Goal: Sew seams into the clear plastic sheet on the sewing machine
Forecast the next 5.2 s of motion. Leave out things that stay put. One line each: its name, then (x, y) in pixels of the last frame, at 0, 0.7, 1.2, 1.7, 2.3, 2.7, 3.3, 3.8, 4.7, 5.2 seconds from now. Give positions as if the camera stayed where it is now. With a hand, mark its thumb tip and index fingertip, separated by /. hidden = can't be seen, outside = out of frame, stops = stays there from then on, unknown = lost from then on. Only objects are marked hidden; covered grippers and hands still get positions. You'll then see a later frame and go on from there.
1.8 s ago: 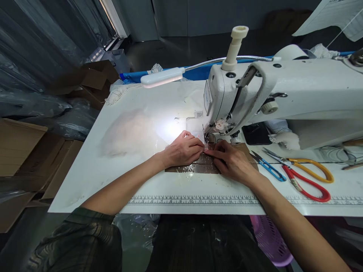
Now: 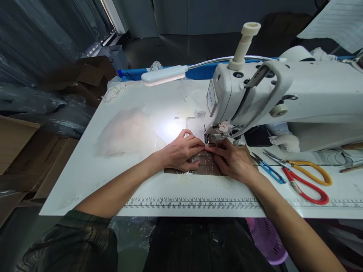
translucent plastic sheet: (198, 142) (196, 134) (195, 130) (191, 129) (167, 126) hidden hidden hidden hidden hidden
translucent plastic sheet: hidden hidden hidden hidden hidden (165, 146) (214, 182) (193, 163) (201, 158) (198, 157)
left hand: (200, 161)/(206, 153) (202, 161)/(204, 145) (203, 160)/(204, 142) (195, 135)/(190, 136) (170, 129)/(175, 127) (164, 161)/(162, 162) (222, 161)/(218, 164) (200, 144)/(197, 150) (203, 163)/(206, 161) (201, 158)/(203, 149)
right hand: (215, 156)/(205, 149) (215, 154)/(208, 145) (231, 149)/(229, 138) (232, 170)/(226, 155) (232, 173)/(227, 156) (232, 173)/(227, 156) (224, 189)/(217, 156) (206, 166)/(202, 158) (211, 157)/(207, 154) (211, 158)/(208, 152)

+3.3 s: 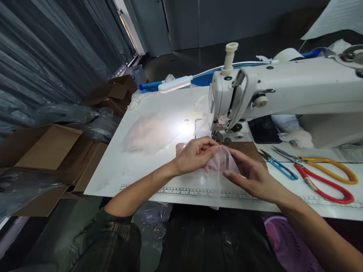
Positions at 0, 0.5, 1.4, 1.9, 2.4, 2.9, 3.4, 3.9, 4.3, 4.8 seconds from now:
translucent plastic sheet: (217, 169) (199, 156) (207, 152) stops
left hand: (223, 150)/(220, 154) (205, 139)/(203, 144) (209, 157)/(212, 155) (208, 152)/(209, 145) (210, 155)/(212, 152) (209, 152)/(208, 153) (209, 152)/(209, 154) (209, 154)/(208, 155) (209, 155)/(209, 155) (208, 151)/(207, 151)
right hand: (226, 176)/(220, 148) (211, 159)/(209, 153) (217, 152)/(214, 150) (216, 152)/(215, 147) (218, 155)/(212, 151) (217, 152)/(209, 146) (219, 152)/(210, 146) (219, 151)/(211, 146) (221, 154)/(210, 148) (221, 160)/(211, 155)

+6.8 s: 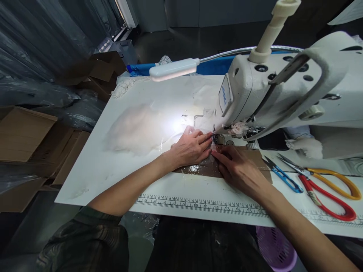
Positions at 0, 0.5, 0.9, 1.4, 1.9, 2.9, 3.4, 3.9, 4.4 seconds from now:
translucent plastic sheet: (207, 147) (205, 145) (204, 147) (204, 147) (203, 143) (202, 135) (202, 133) (200, 129) (194, 128)
left hand: (212, 151)/(213, 142) (210, 149)/(211, 141) (207, 161)/(212, 160) (207, 164)/(210, 163) unknown
right hand: (221, 163)/(212, 155) (222, 162)/(214, 154) (224, 161)/(213, 154) (223, 162)/(213, 154) (222, 162)/(213, 153) (220, 158)/(215, 147) (220, 156)/(215, 147) (234, 144)/(230, 147) (242, 171)/(239, 154)

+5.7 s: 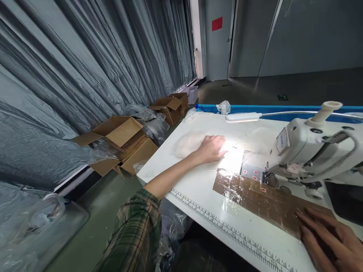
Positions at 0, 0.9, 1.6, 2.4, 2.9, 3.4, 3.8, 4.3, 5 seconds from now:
translucent plastic sheet: hidden (237, 193) (247, 195) (258, 202) (257, 201) (256, 195) (265, 200) (261, 200) (256, 199)
left hand: (228, 153)/(226, 145) (253, 190)/(247, 180) (219, 153)/(219, 146) (262, 187)/(255, 182) (262, 192)/(255, 180) (257, 170)/(250, 168) (252, 200)/(256, 195) (271, 190)/(258, 200) (241, 212)/(241, 214)
right hand: (305, 238)/(298, 216) (304, 231)/(295, 211) (256, 205)/(256, 203) (277, 215)/(268, 190) (263, 220)/(262, 190) (263, 201)/(260, 198) (293, 210)/(288, 195) (278, 215)/(262, 200) (279, 221)/(269, 209)

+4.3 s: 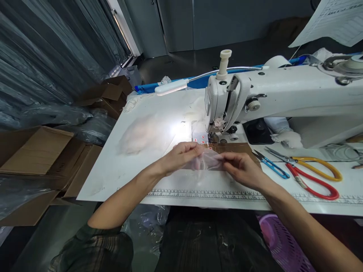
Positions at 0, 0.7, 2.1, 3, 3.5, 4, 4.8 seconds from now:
translucent plastic sheet: (206, 161) (202, 162) (194, 153) (200, 154) stops
left hand: (208, 150)/(203, 163) (190, 181)/(192, 182) (203, 141)/(199, 142) (203, 153)/(204, 154) (204, 160)/(205, 159) stops
right hand: (220, 165)/(209, 160) (221, 169)/(214, 164) (209, 158)/(211, 163) (217, 153)/(205, 149) (216, 167)/(204, 163) (217, 155)/(207, 148) (219, 157)/(207, 151)

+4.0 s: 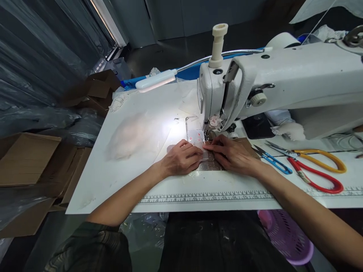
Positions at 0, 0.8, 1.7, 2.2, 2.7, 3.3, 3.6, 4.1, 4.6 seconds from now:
translucent plastic sheet: (199, 153) (198, 155) (198, 153) (197, 153) (198, 153) (199, 152) (198, 147) stops
left hand: (201, 161)/(201, 160) (200, 161)/(201, 161) (203, 167)/(202, 158) (203, 166)/(198, 151) (204, 167)/(201, 145) (203, 154)/(201, 145) (202, 147)/(203, 138) stops
right hand: (214, 154)/(203, 147) (217, 157)/(204, 151) (216, 163)/(204, 159) (215, 163)/(204, 159) (216, 163)/(204, 158) (216, 161)/(204, 157) (215, 155)/(204, 149) stops

